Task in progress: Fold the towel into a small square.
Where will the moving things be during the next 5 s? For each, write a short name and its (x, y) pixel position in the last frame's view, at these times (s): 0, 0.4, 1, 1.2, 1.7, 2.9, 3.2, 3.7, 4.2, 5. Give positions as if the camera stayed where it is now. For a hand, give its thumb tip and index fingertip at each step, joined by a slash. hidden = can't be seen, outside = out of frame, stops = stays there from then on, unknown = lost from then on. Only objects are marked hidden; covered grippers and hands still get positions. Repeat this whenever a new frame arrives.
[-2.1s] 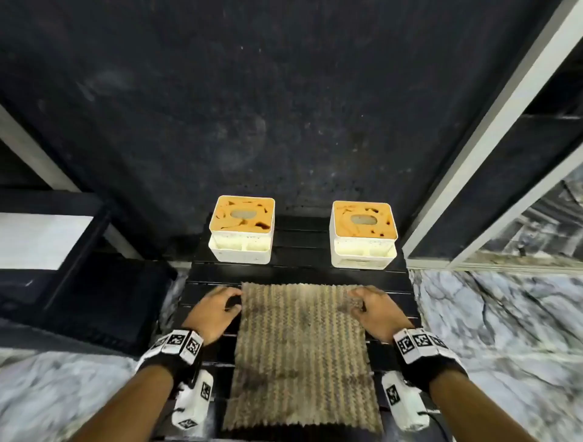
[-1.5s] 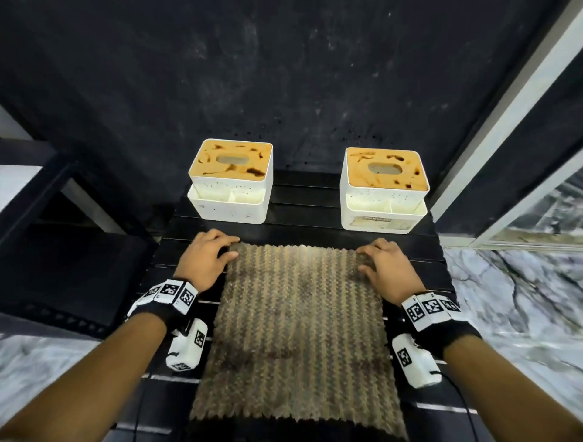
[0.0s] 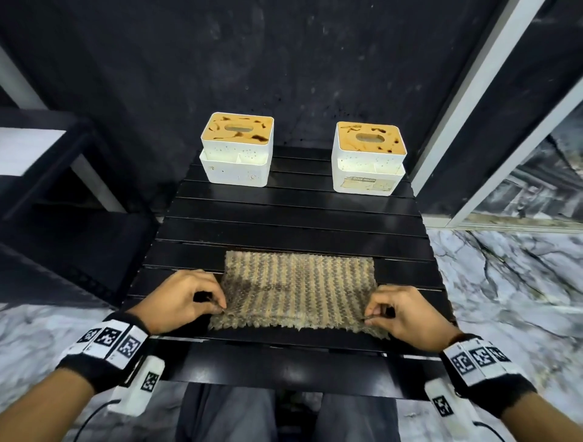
brown striped towel: (299, 292) (288, 290) (302, 292) (304, 290) (317, 291) (339, 294) (341, 287) (338, 304) (363, 301) (353, 300)
left hand: (220, 314)/(224, 312) (226, 277)/(229, 275) (233, 263)/(231, 257) (235, 252)/(231, 249) (317, 238)/(321, 236) (309, 262)/(307, 258) (303, 251)/(308, 246) (298, 313)/(309, 311) (290, 294)/(307, 279) (349, 273)/(360, 269)
right hand: (367, 326)/(370, 321) (315, 314)/(319, 304) (223, 321)/(225, 309) (231, 313)/(229, 308) (330, 312)/(334, 298) (355, 266)/(356, 261) (362, 262)/(364, 253) (380, 327)/(358, 317) (286, 316)/(305, 284) (362, 300)/(373, 294)

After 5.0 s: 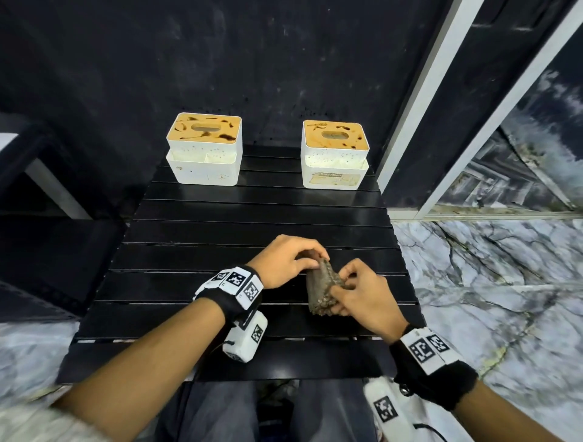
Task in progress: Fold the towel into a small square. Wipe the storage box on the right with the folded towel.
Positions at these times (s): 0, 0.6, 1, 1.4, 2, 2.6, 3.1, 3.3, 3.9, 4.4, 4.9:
brown striped towel: (322, 288) (334, 294) (330, 289) (330, 289) (330, 289) (330, 289) (330, 289) (330, 289) (316, 282) (329, 268) (304, 174)
white storage box with wooden lid: (334, 155) (334, 155) (334, 155) (334, 155) (330, 155) (282, 184) (267, 202) (267, 206) (265, 213) (272, 208) (270, 206)
left hand: (317, 264)/(328, 259) (342, 275)/(344, 270) (305, 221)/(305, 210) (304, 180)/(295, 144) (306, 175)/(305, 145) (252, 204)/(252, 183) (234, 229)/(232, 206) (232, 235)/(229, 211) (228, 241)/(229, 212) (237, 236)/(237, 209) (234, 229)/(235, 204)
right hand: (330, 288)/(339, 281) (349, 296)/(356, 297) (354, 223)/(361, 227) (346, 174)/(361, 150) (340, 173)/(361, 146) (302, 207)/(315, 175) (291, 228)/(299, 195) (291, 233)/(298, 198) (299, 294)/(313, 247) (322, 280)/(321, 259) (295, 182)/(307, 162)

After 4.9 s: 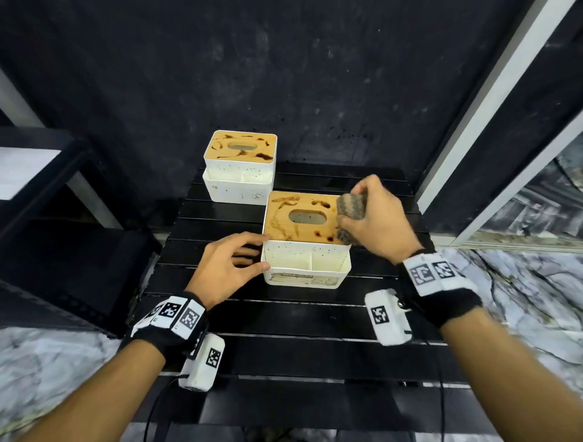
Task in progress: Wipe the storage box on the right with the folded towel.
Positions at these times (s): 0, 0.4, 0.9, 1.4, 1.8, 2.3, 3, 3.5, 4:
brown striped towel: (350, 211) (328, 216) (327, 222) (329, 228) (324, 203) (323, 194) (326, 211) (329, 203) (326, 231)
white storage box with wooden lid: (306, 240) (301, 236) (303, 240) (306, 241) (307, 240) (308, 241) (306, 241) (305, 243) (295, 250)
left hand: (268, 265)/(270, 237) (286, 209)/(274, 180) (288, 218)/(270, 192) (288, 218)/(268, 194) (287, 218)/(267, 194) (287, 219)/(268, 194) (288, 219)/(268, 194) (289, 218)/(274, 192) (283, 230)/(246, 216)
right hand: (338, 218)/(353, 197) (323, 223)/(334, 194) (323, 226)/(330, 203) (326, 236)/(328, 216) (322, 208)/(326, 192) (323, 200)/(328, 183) (325, 218)/(330, 197) (328, 209)/(329, 190) (321, 238)/(331, 216)

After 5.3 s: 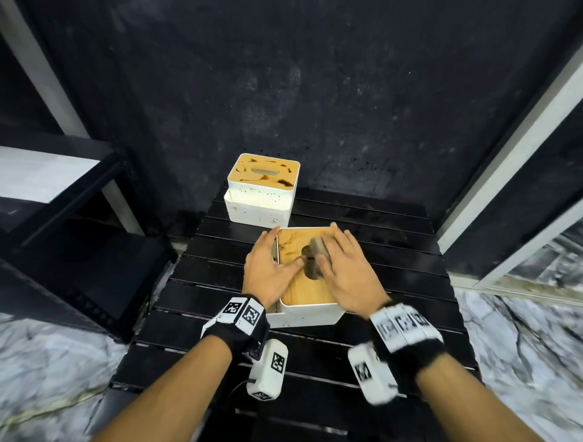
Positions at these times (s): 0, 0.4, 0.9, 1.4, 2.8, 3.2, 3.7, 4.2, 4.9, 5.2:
brown striped towel: (319, 249) (323, 259) (318, 227) (322, 255) (319, 245) (327, 279) (326, 274) (327, 252) (336, 263) (332, 281)
white storage box with wooden lid: (305, 276) (305, 276) (311, 276) (306, 277) (304, 284) (304, 285) (302, 284) (303, 286) (305, 292) (300, 299)
left hand: (306, 256)/(282, 228) (307, 256)/(283, 228) (303, 256)/(280, 225) (305, 257)/(282, 226) (291, 266)/(279, 240) (294, 264)/(282, 240) (294, 263)/(281, 239) (296, 264)/(283, 241) (298, 260)/(269, 217) (289, 272)/(256, 248)
right hand: (320, 253)/(320, 235) (322, 263)/(324, 239) (318, 231)/(323, 212) (323, 261)/(326, 237) (320, 248)/(321, 234) (328, 287)/(326, 263) (328, 279)/(329, 256) (328, 257)/(329, 237) (335, 269)/(334, 247) (326, 287)/(339, 262)

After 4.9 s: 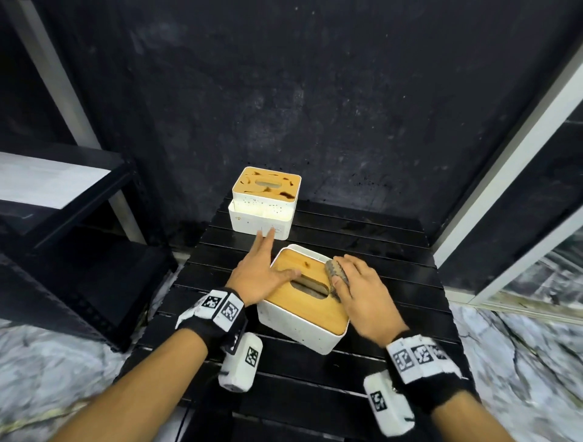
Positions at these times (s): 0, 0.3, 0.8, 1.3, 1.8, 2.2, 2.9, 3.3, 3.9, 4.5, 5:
brown striped towel: (335, 272) (331, 289) (315, 290) (313, 290) (302, 250) (305, 261) (307, 256) (311, 249) (344, 268) (368, 244) (334, 270)
white storage box with wooden lid: (305, 299) (300, 305) (301, 302) (298, 300) (303, 300) (301, 300) (302, 299) (304, 298) (308, 297) (296, 271) (284, 280)
left hand: (299, 269)/(271, 227) (291, 279)/(259, 256) (294, 272)/(287, 255) (292, 268)/(284, 249) (291, 267)/(284, 248) (291, 268)/(285, 248) (291, 267)/(284, 248) (292, 267)/(282, 246) (317, 265)/(301, 246) (311, 236)/(284, 214) (273, 237)/(266, 222)
right hand: (334, 277)/(334, 256) (326, 294)/(338, 270) (317, 294)/(313, 272) (314, 295)/(312, 268) (303, 253)/(304, 239) (305, 263)/(309, 246) (304, 257)/(301, 246) (315, 244)/(315, 245) (343, 244)/(336, 244) (373, 218)/(369, 213) (334, 264)/(328, 248)

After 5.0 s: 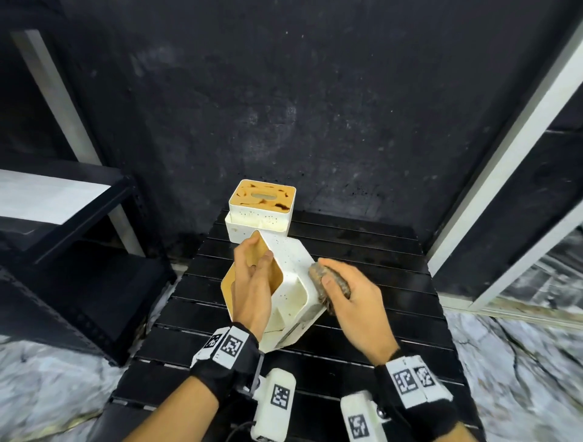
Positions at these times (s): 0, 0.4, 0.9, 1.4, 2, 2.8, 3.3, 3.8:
brown striped towel: (326, 279) (303, 284) (299, 289) (295, 249) (290, 240) (281, 239) (276, 231) (279, 246)
left hand: (267, 248)/(260, 233) (265, 243)/(267, 229) (256, 244)/(261, 231) (253, 243)/(259, 231) (250, 241)/(258, 229) (254, 243)/(263, 228) (259, 240)/(267, 226) (263, 241)/(273, 226)
right hand: (326, 274)/(320, 258) (303, 283)/(304, 257) (297, 291)/(300, 261) (296, 248)/(295, 228) (290, 239)/(291, 223) (280, 243)/(283, 222) (276, 232)/(278, 214) (277, 251)/(281, 226)

